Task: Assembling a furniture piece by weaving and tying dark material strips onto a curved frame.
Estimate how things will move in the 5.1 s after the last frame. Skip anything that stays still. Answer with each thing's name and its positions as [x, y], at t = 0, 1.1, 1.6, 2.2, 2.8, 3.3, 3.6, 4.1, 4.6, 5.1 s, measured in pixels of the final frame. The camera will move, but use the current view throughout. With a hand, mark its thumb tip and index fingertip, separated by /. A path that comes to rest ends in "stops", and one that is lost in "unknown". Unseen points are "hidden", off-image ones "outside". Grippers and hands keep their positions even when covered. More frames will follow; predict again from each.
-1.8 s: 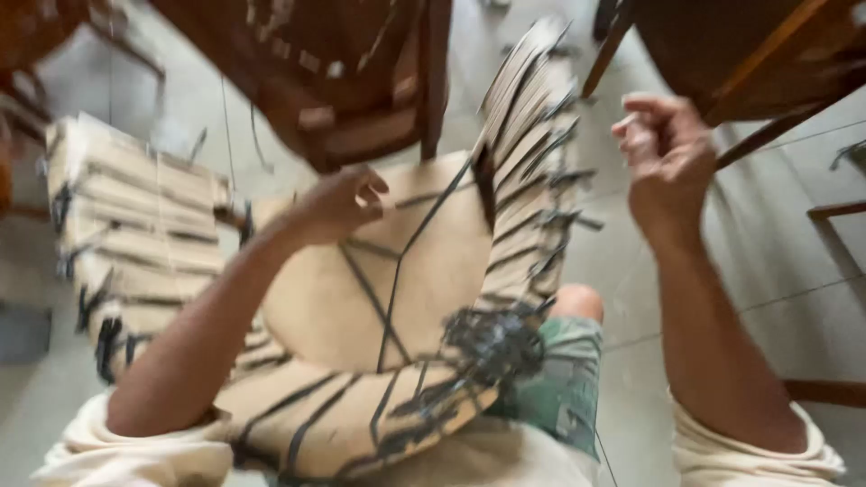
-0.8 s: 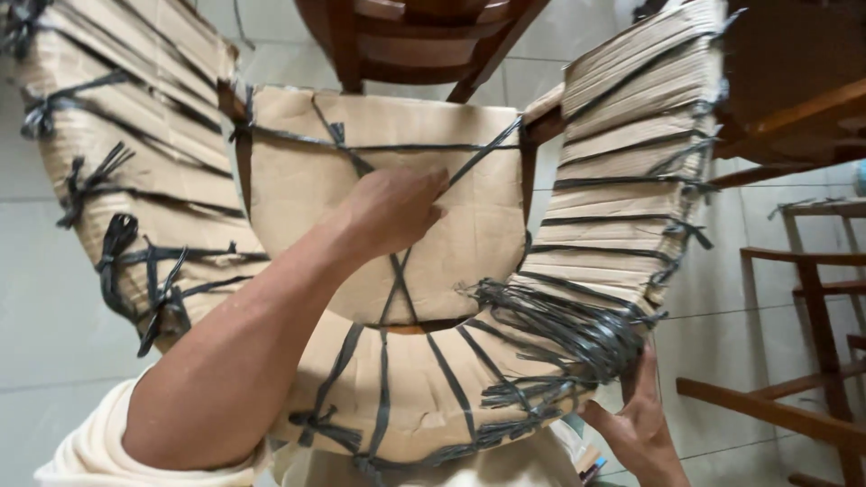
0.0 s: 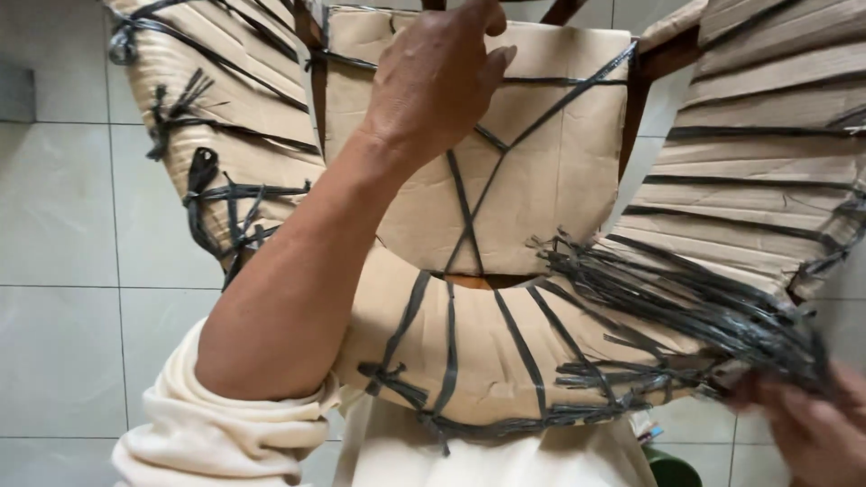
bundle of black plastic strips: [731, 322] hidden hidden outside outside [840, 70] [826, 70] outside outside outside
left hand: [504, 51]/[493, 26] [479, 62]/[471, 35] [496, 61]/[490, 36] [486, 65]/[482, 38] [486, 65]/[476, 33] [486, 67]/[476, 37] [486, 75]/[483, 47] [494, 80]/[488, 48] [501, 83]/[494, 52] [506, 87]/[496, 58]

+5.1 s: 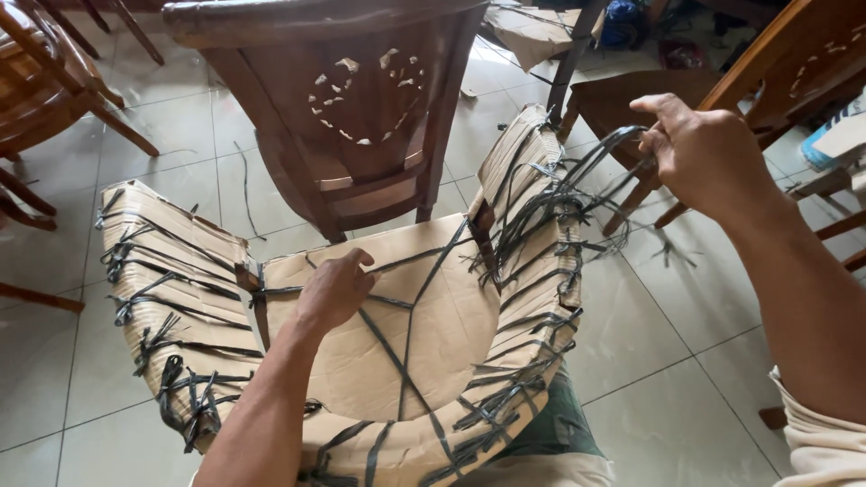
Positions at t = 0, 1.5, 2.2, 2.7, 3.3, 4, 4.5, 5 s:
bundle of black plastic strips: [555, 206] [541, 223] stops
black plastic strip: hidden hidden [546, 204] [608, 54] [478, 130] [306, 185] [319, 230] [277, 224]
left hand: [375, 276]/[367, 264] [379, 290]/[377, 273] [375, 290]/[373, 276] [372, 287]/[372, 273] [398, 234]/[350, 165] [258, 222]/[272, 225] [332, 233]/[338, 242] [244, 229]/[264, 245]
right hand: [655, 133]/[641, 101] [615, 206]/[608, 210] [534, 186]/[535, 181] [685, 34]/[677, 21] [534, 118]/[512, 116] [376, 166]/[355, 153] [339, 196]/[309, 182] [416, 154]/[412, 135]

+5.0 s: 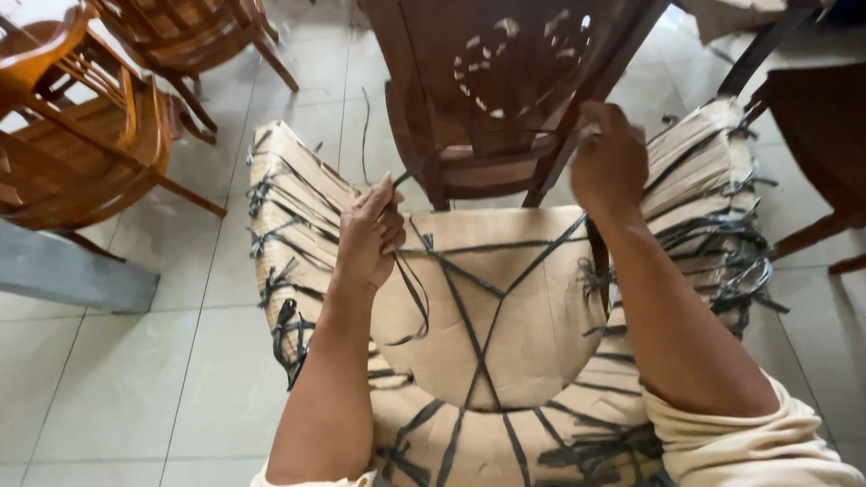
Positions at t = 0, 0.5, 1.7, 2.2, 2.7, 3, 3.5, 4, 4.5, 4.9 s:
black plastic strip: [413, 183] [452, 193] [479, 202] [544, 271] [563, 280] [562, 284] [572, 299] [548, 306] [553, 307] [561, 314]
black plastic strip: [388, 375] [388, 375] [388, 375] [388, 375] [388, 375] [388, 375] [388, 375] [359, 390] [359, 391] [297, 378]
left hand: [382, 183]/[397, 202] [427, 202]/[433, 221] [440, 202]/[442, 218] [438, 202]/[440, 225] [432, 205]/[441, 216] [418, 204]/[430, 211] [291, 375]/[292, 370] [341, 431]/[351, 428] [385, 442]/[386, 435] [301, 446]/[316, 443]
right hand: [574, 133]/[577, 111] [494, 182]/[487, 202] [476, 208]/[480, 201] [488, 189]/[489, 199] [498, 201]/[507, 209] [498, 202]/[513, 202] [491, 225]/[497, 227] [473, 257]/[476, 257] [475, 271]/[478, 267] [479, 267]/[485, 263]

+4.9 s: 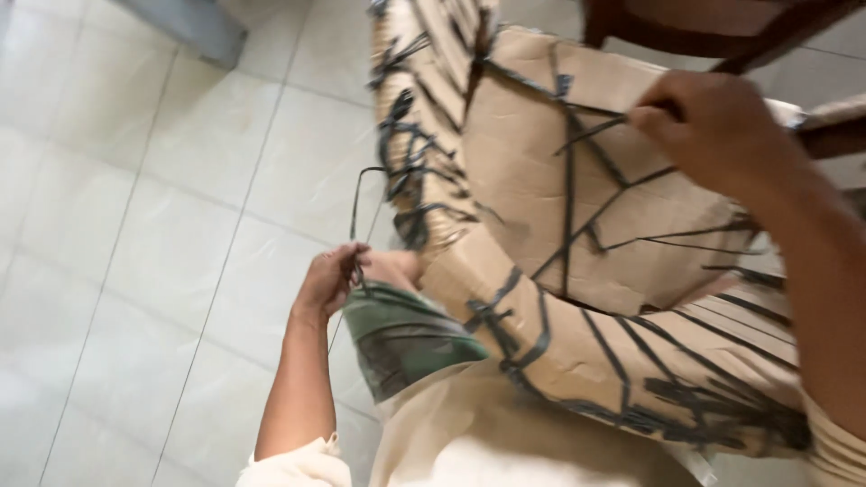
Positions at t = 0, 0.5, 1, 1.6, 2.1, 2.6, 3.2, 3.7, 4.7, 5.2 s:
black plastic strip: [724, 216] [713, 214] [716, 218] [601, 201] [548, 254] [509, 294] [415, 262] [442, 232] [405, 231] [400, 248]
black plastic strip: [360, 183] [295, 202] [265, 211] [342, 193] stops
left hand: [353, 246]/[368, 249] [283, 253]/[297, 253] [266, 264]/[280, 264] [318, 304]/[316, 296] [457, 276]/[452, 254] [473, 283]/[478, 287] [352, 301]/[361, 319] [351, 307]/[371, 314] [418, 262]/[412, 261] [390, 256]/[389, 247]
right hand: [643, 118]/[650, 116] [645, 110]/[653, 112] [641, 115]/[653, 118] [594, 178]/[607, 180] [524, 228]/[535, 220] [550, 233]/[541, 211] [520, 178]/[545, 180] [505, 196]/[530, 203] [424, 222]/[402, 215] [426, 245]/[422, 248]

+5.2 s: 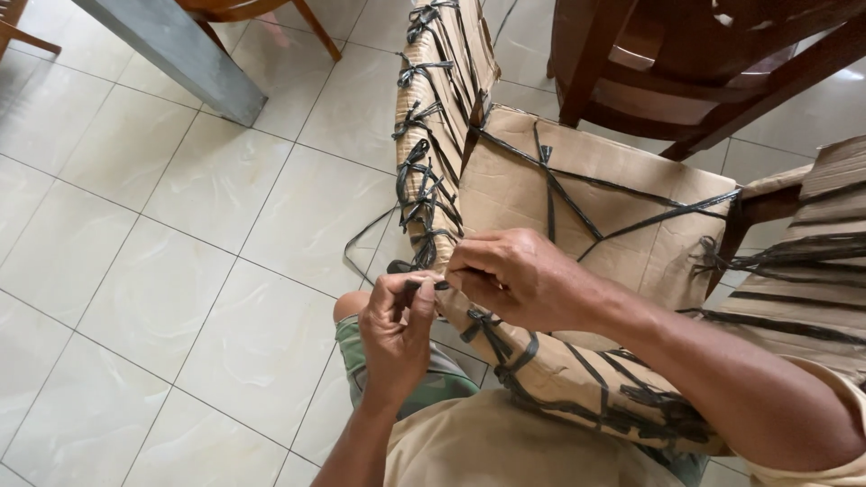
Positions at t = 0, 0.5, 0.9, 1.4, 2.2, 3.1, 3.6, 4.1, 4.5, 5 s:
black plastic strip: [441, 284] [438, 281] [462, 279] [447, 290] [445, 300] [455, 288] [472, 280] [457, 284] [448, 292] [452, 297]
left hand: [433, 290]/[432, 283] [424, 288]/[422, 289] [450, 300]/[447, 298] [436, 285]/[442, 297] [431, 291]/[424, 285] [434, 309]/[432, 317] [460, 293]/[460, 307] [467, 296]/[459, 285] [467, 291]/[466, 286] [475, 296]/[476, 294]
right hand: [462, 282]/[460, 283] [464, 275]/[467, 280] [483, 263]/[470, 257] [456, 298]/[450, 275] [460, 294]/[460, 301] [479, 264]/[492, 270] [489, 261]/[499, 275] [461, 283]/[473, 291] [462, 280]/[463, 290] [462, 277]/[456, 277]

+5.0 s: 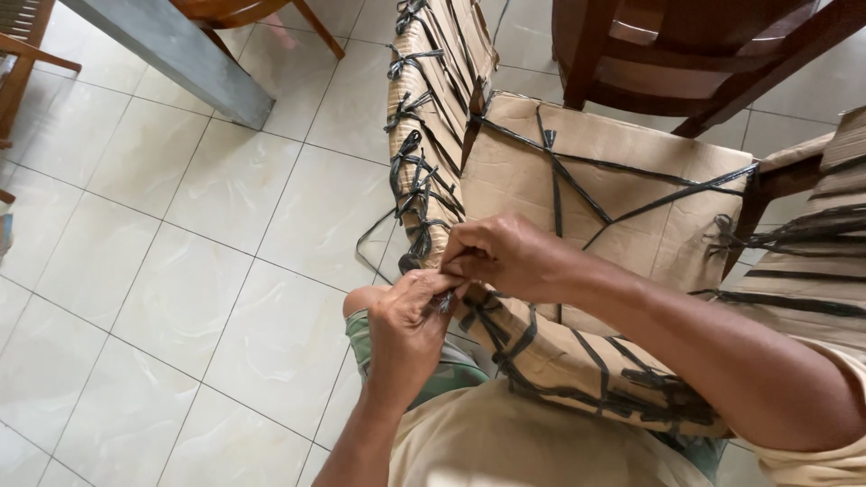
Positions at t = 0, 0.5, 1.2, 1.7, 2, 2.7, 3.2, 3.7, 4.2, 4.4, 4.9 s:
black plastic strip: [447, 289] [437, 277] [439, 276] [432, 266] [432, 275] [440, 284] [443, 281] [443, 278] [448, 283] stops
left hand: [469, 288]/[470, 285] [445, 275]/[444, 276] [442, 272]/[438, 275] [437, 280]/[397, 256] [446, 290]/[404, 259] [445, 288]/[418, 269] [444, 287]/[427, 279] [448, 295]/[424, 288] [440, 300]/[424, 293] [441, 303]/[425, 295] [452, 274]/[449, 274]
right hand: [457, 269]/[451, 269] [458, 279]/[447, 270] [458, 276]/[459, 270] [453, 273]/[445, 262] [452, 272]/[443, 273] [459, 272]/[462, 273] [451, 281]/[453, 287] [451, 282]/[453, 287] [463, 279]/[470, 280] [464, 276]/[472, 278] [467, 281]/[478, 285]

